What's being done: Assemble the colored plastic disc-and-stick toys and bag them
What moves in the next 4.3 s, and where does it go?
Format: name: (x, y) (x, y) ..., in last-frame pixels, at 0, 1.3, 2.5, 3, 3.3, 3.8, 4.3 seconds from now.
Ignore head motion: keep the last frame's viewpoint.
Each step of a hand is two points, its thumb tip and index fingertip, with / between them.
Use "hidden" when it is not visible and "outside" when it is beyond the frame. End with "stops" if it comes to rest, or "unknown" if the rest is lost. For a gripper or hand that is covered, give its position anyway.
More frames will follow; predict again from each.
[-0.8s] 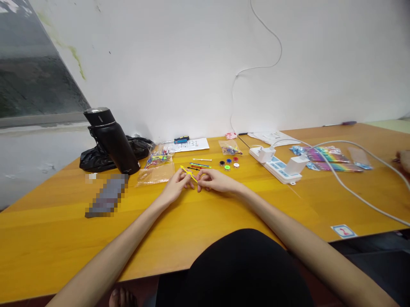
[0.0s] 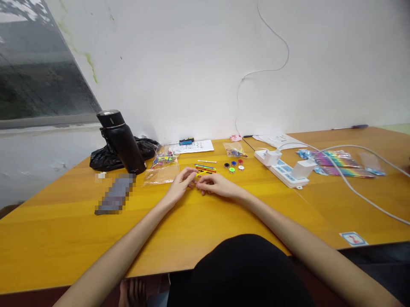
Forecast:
yellow disc-and-stick toy: (198, 177) (207, 170) (200, 164) (188, 179) (174, 179) (155, 195) (155, 195)
green plastic disc: (232, 169) (232, 169) (232, 169) (232, 169) (232, 169) (222, 170) (213, 171)
left hand: (197, 173)/(198, 173) (204, 180)/(204, 186) (207, 189)/(208, 192) (207, 199)/(210, 200) (208, 200)/(212, 201) (207, 200)/(212, 200) (203, 184)/(203, 178)
right hand: (198, 186)/(199, 191) (212, 158)/(210, 161) (202, 172)/(203, 173) (199, 180)/(197, 179) (184, 178)/(182, 177) (194, 167)/(192, 169) (213, 173)/(213, 170)

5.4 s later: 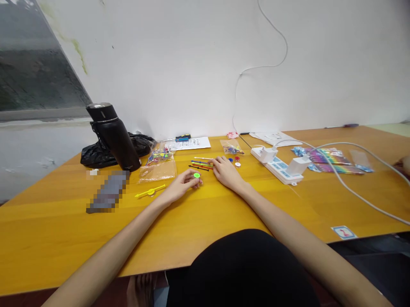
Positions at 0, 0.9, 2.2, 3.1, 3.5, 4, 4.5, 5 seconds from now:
green plastic disc: (197, 176) (194, 173) (189, 169) (189, 165) (207, 142) (195, 153) (188, 165) (187, 165)
green plastic stick: (200, 161) (202, 160) (187, 167) (188, 164) (207, 143) (195, 153) (186, 165) (185, 164)
left hand: (202, 178)/(200, 176) (199, 175)/(199, 173) (194, 169)/(195, 168) (189, 165)/(189, 163) (198, 174)/(201, 175) (197, 172)/(198, 169) (189, 165)/(188, 169) (189, 165)/(188, 169)
right hand: (214, 166)/(209, 164) (215, 163)/(214, 165) (196, 175)/(197, 173) (196, 171)/(197, 176) (209, 155)/(207, 158) (200, 164)/(199, 168) (196, 173)/(196, 178) (196, 171)/(197, 177)

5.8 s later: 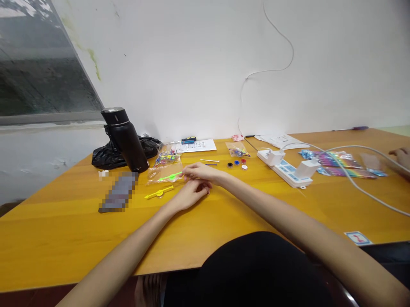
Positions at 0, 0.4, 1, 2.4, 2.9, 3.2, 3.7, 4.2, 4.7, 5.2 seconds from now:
green plastic disc: (173, 177) (165, 184) (159, 187) stops
green plastic stick: (171, 177) (163, 184) (159, 186) stops
white plastic disc: (244, 167) (244, 167) (244, 167) (214, 177) (209, 182) (209, 182) (209, 182) (203, 173) (202, 172) (201, 170)
white plastic stick: (209, 160) (209, 160) (209, 160) (209, 160) (209, 160) (209, 160) (211, 160) (211, 155) (205, 167) (203, 171)
left hand: (208, 188)/(211, 190) (206, 186)/(209, 188) (207, 187)/(210, 189) (208, 182)/(208, 175) (210, 181)/(209, 183) (210, 181)/(209, 183) (210, 181)/(209, 183) (204, 173)/(202, 174) (203, 171)/(203, 170) (202, 172)/(201, 168)
right hand: (184, 173)/(183, 178) (176, 180)/(176, 183) (180, 165)/(181, 172) (213, 180)/(212, 176) (218, 171)/(214, 167) (222, 169)/(219, 165) (220, 170)/(216, 164) (221, 166)/(215, 161) (215, 169)/(214, 168) (212, 173)/(212, 173)

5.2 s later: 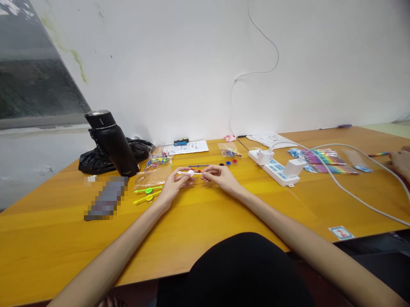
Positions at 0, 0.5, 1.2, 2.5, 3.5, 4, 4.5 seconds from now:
white plastic disc: (190, 172) (192, 173) (191, 173) (192, 172) (197, 162) (196, 162) (160, 184)
white plastic stick: (190, 173) (191, 173) (190, 174) (192, 172) (196, 162) (196, 162) (159, 184)
left hand: (192, 174)/(191, 170) (194, 175)/(193, 170) (193, 174)/(192, 171) (193, 172)/(195, 169) (193, 175)/(196, 179) (200, 186)/(203, 189) (205, 200)/(209, 202)
right hand: (202, 174)/(202, 174) (202, 175)/(203, 175) (200, 179)/(200, 179) (197, 186)/(199, 191) (201, 174)/(200, 177) (202, 174)/(200, 176) (176, 188)/(176, 191)

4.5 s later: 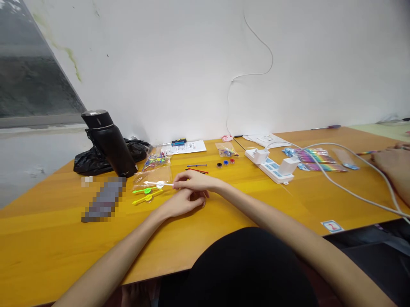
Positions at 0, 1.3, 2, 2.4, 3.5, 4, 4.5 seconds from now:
white plastic disc: (160, 183) (146, 204) stops
white plastic stick: (159, 183) (146, 204) stops
black plastic disc: (218, 165) (220, 164) (209, 168) (196, 180) (197, 181) (192, 174) (193, 175)
black plastic stick: (194, 170) (194, 170) (194, 170) (194, 170) (204, 175) (194, 169) (192, 170)
left hand: (204, 199)/(208, 200) (205, 193)/(209, 195) (200, 186)/(200, 179) (201, 184)/(199, 182) (201, 183)/(201, 180) (197, 178)/(195, 173) (197, 179)/(195, 174)
right hand: (176, 188)/(176, 191) (221, 166)/(216, 165) (207, 172)/(206, 170) (199, 174)/(198, 176) (211, 172)/(209, 174) (200, 170)/(200, 170) (199, 173)/(198, 173)

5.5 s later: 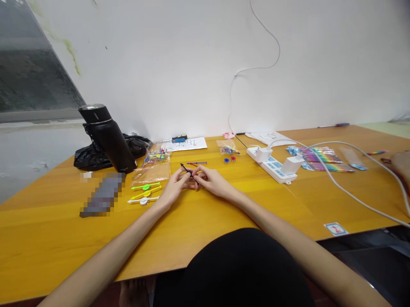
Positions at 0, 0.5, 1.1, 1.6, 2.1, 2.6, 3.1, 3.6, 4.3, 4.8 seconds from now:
black plastic disc: (190, 173) (187, 172) (195, 155) (193, 156) (153, 183) (148, 192) (153, 198) stops
black plastic stick: (188, 171) (186, 171) (195, 155) (193, 156) (151, 183) (146, 192) (151, 199) stops
red plastic disc: (233, 158) (233, 158) (233, 158) (233, 158) (233, 158) (233, 158) (233, 158) (233, 158) (191, 176) (190, 170)
left hand: (193, 173)/(194, 172) (191, 172)/(191, 171) (189, 169)/(194, 168) (201, 188)/(206, 193) (202, 197)/(210, 199) (202, 197)/(209, 197) (204, 196)/(210, 198) (200, 186)/(205, 187) (193, 175)/(192, 173) (191, 171)/(191, 168)
right hand: (193, 178)/(193, 178) (191, 180)/(191, 185) (196, 168)/(196, 172) (196, 168)/(195, 172) (167, 187)/(170, 191) (160, 188)/(164, 194) (190, 167)/(188, 169) (233, 161)/(230, 160) (199, 173)/(196, 174) (206, 169)/(206, 171)

